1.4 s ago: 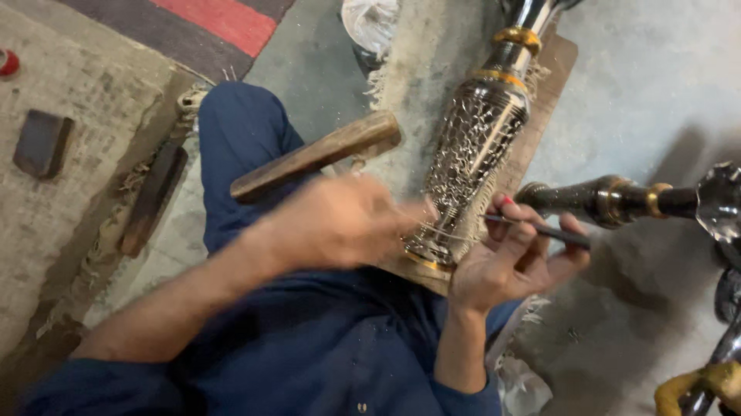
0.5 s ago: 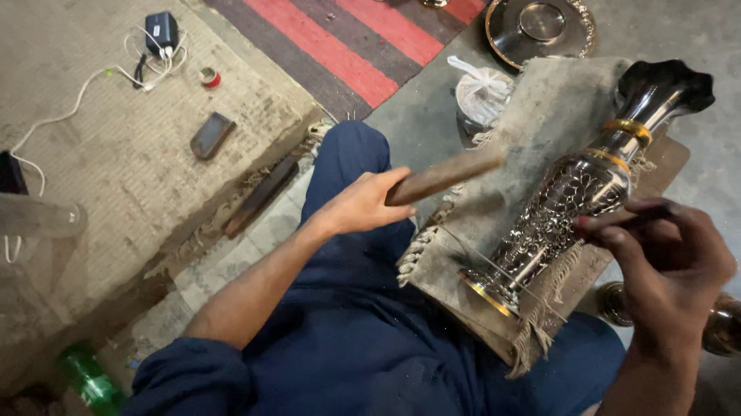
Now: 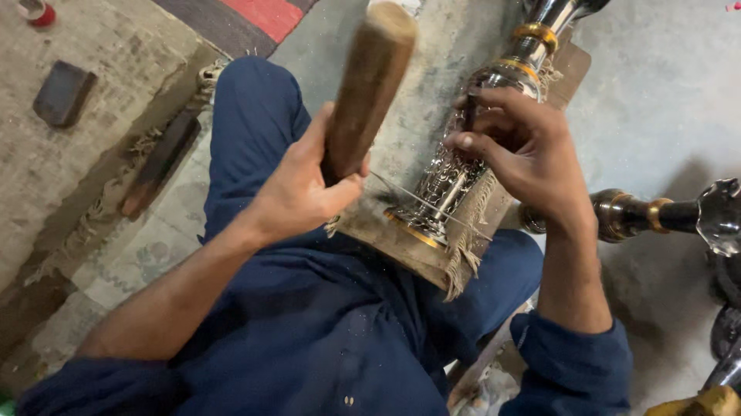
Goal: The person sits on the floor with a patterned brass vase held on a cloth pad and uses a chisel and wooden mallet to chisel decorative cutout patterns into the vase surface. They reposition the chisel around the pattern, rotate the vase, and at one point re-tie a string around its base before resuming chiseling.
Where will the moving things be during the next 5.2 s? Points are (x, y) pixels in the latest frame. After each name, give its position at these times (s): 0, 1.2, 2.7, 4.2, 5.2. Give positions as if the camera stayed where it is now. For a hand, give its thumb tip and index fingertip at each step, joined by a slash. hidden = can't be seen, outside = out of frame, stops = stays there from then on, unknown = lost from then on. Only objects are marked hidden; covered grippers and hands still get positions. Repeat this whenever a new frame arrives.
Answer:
wooden mallet stick: (362, 104) (393, 97) (372, 41) (373, 67) (349, 84)
thin dark metal chisel: (470, 113) (484, 114) (482, 101) (483, 102) (569, 135)
left hand: (361, 179)/(364, 126) (361, 129)/(397, 53) (353, 88)/(370, 1) (340, 67)/(398, 17) (334, 107)/(351, 58)
right hand: (463, 140)/(463, 103) (478, 133)/(478, 100) (470, 124)/(482, 89) (475, 124)/(481, 89) (544, 130)/(558, 121)

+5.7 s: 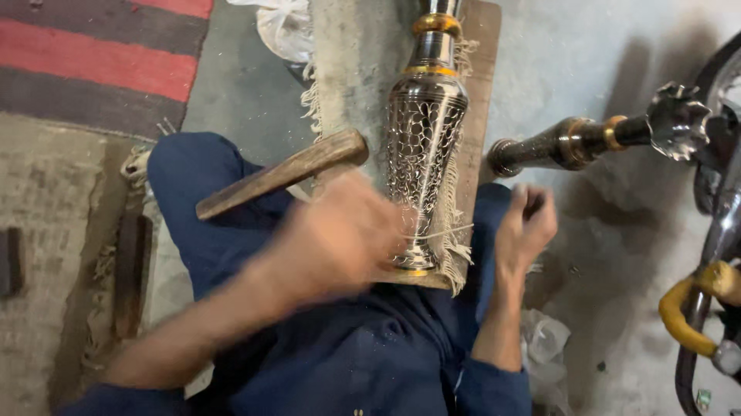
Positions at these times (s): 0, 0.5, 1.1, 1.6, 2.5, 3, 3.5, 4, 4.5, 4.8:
wooden mallet stick: (285, 173) (285, 173) (285, 173) (285, 173) (285, 173) (299, 166) (282, 166) (273, 119) (312, 138) (313, 125)
thin dark metal chisel: (528, 208) (521, 191) (510, 165) (484, 133) (507, 143) (421, 138) (409, 142) stops
patterned metal vase with gold bands: (425, 129) (418, 126) (414, 126) (413, 127) (408, 127) (417, 125) stops
left hand: (386, 244)/(406, 224) (441, 276)/(457, 264) (435, 269)/(447, 257) (414, 271)/(420, 270) (427, 269)/(430, 252) (319, 174)/(298, 126) (306, 218)/(292, 182) (308, 184)/(283, 128) (289, 176)/(305, 122) (294, 168)/(308, 110)
right hand: (524, 181)/(523, 194) (496, 297)/(494, 304) (493, 173)/(508, 154) (471, 143)/(485, 122) (494, 155)/(499, 128) (425, 160)/(415, 124) (415, 162)/(406, 127) (410, 166)/(407, 130) (409, 163)/(404, 128) (414, 161)/(406, 133)

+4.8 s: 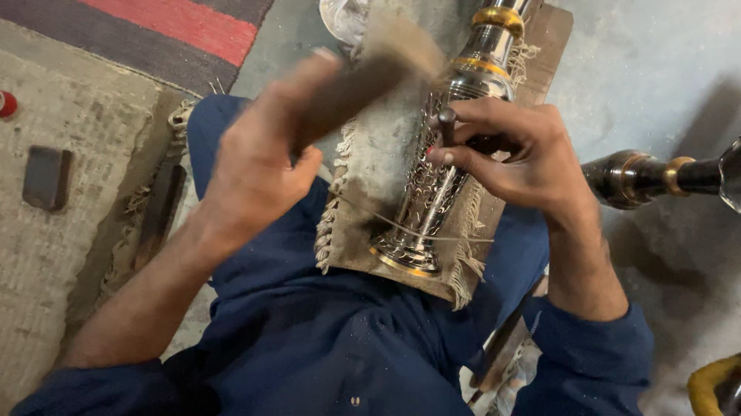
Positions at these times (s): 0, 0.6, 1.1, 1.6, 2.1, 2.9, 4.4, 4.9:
wooden mallet stick: (342, 98) (347, 95) (347, 93) (345, 77) (338, 111) (298, 85) (347, 101) (327, 64)
thin dark metal chisel: (447, 129) (448, 129) (448, 127) (451, 118) (424, 131) (430, 113) (448, 123) (448, 120)
left hand: (302, 136)/(324, 65) (311, 130)/(322, 63) (307, 125)/(318, 53) (311, 132)/(306, 48) (295, 149)/(311, 83) (313, 151)/(293, 91) (290, 116)/(323, 56) (313, 121)/(284, 34)
right hand: (443, 155)/(440, 118) (448, 152)/(442, 122) (448, 150)/(439, 118) (444, 144)/(449, 96) (431, 156)/(427, 123) (430, 142)/(430, 97) (445, 143)/(441, 98) (446, 143)/(440, 104)

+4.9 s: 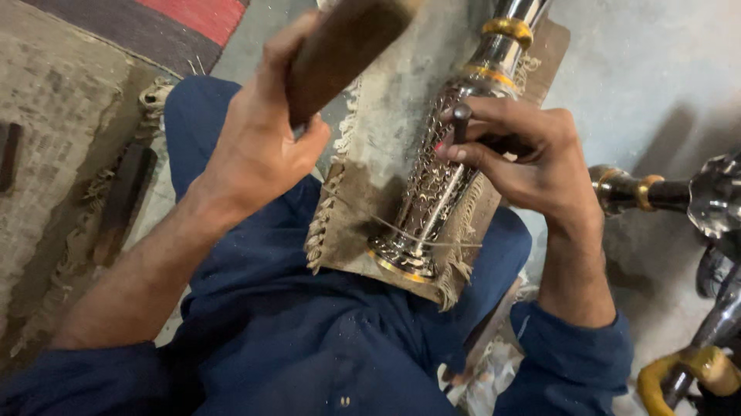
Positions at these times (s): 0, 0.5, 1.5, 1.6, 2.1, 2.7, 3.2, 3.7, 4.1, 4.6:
wooden mallet stick: (336, 58) (355, 92) (310, 80) (334, 99) (292, 83) (374, 119) (425, 131) (403, 125) (403, 113) (400, 110)
thin dark metal chisel: (460, 127) (461, 131) (440, 121) (441, 121) (492, 132) (487, 144) (479, 147) stops
left hand: (326, 117)/(309, 26) (309, 109)/(357, 45) (303, 126)/(306, 55) (296, 130)/(320, 65) (322, 163)/(301, 91) (338, 167)/(343, 99) (360, 160)/(407, 103) (320, 142)/(382, 91) (329, 136)/(365, 92) (325, 126)/(376, 76)
right hand: (456, 150)/(454, 111) (456, 149)/(453, 112) (444, 146)/(442, 104) (443, 150)/(442, 107) (484, 150)/(488, 114) (479, 164)/(492, 128) (467, 170)/(481, 142) (467, 169)/(475, 131) (469, 168)/(476, 130) (471, 163)/(473, 131)

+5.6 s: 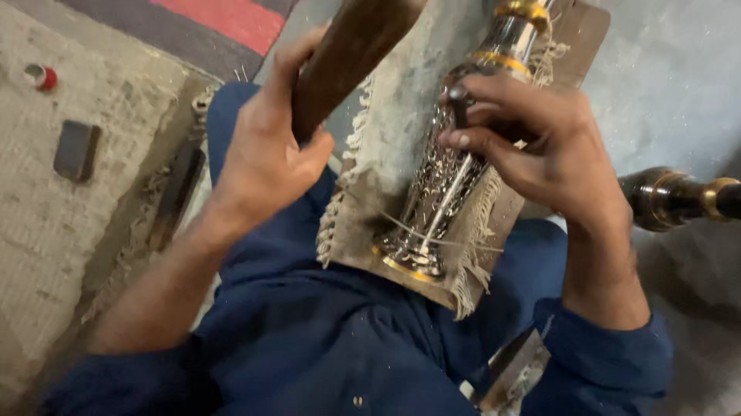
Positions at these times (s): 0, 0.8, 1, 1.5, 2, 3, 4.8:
wooden mallet stick: (344, 60) (351, 96) (357, 96) (326, 123) (290, 112) (284, 105) hidden
thin dark metal chisel: (460, 111) (451, 126) (459, 129) (520, 154) (591, 125) (476, 120) (452, 93)
patterned metal vase with gold bands: (475, 116) (475, 116) (475, 116) (475, 116) (450, 110) (431, 92) (431, 92)
left hand: (322, 125)/(316, 37) (300, 116)/(338, 51) (301, 113)/(342, 42) (319, 160)/(331, 115) (418, 293)/(444, 288) (275, 135)/(291, 88) unknown
right hand: (459, 138)/(462, 90) (459, 147)/(455, 104) (461, 149)/(460, 113) (459, 155)/(519, 141) (548, 113)/(565, 107) (451, 114)/(487, 110) (429, 96)/(463, 84)

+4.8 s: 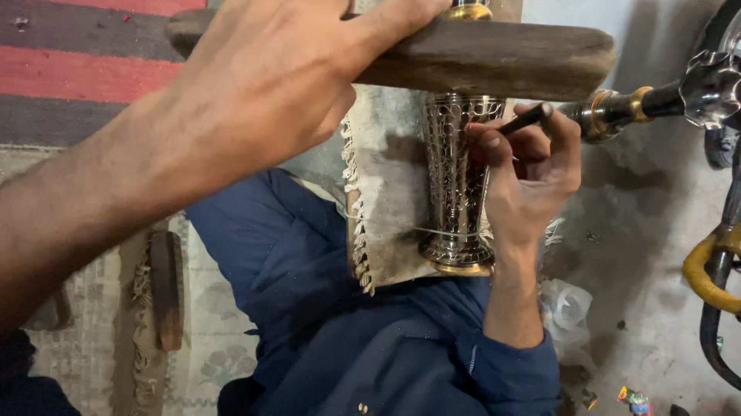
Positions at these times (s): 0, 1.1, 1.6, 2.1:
wooden mallet stick: hidden (476, 26) (416, 47) (399, 45)

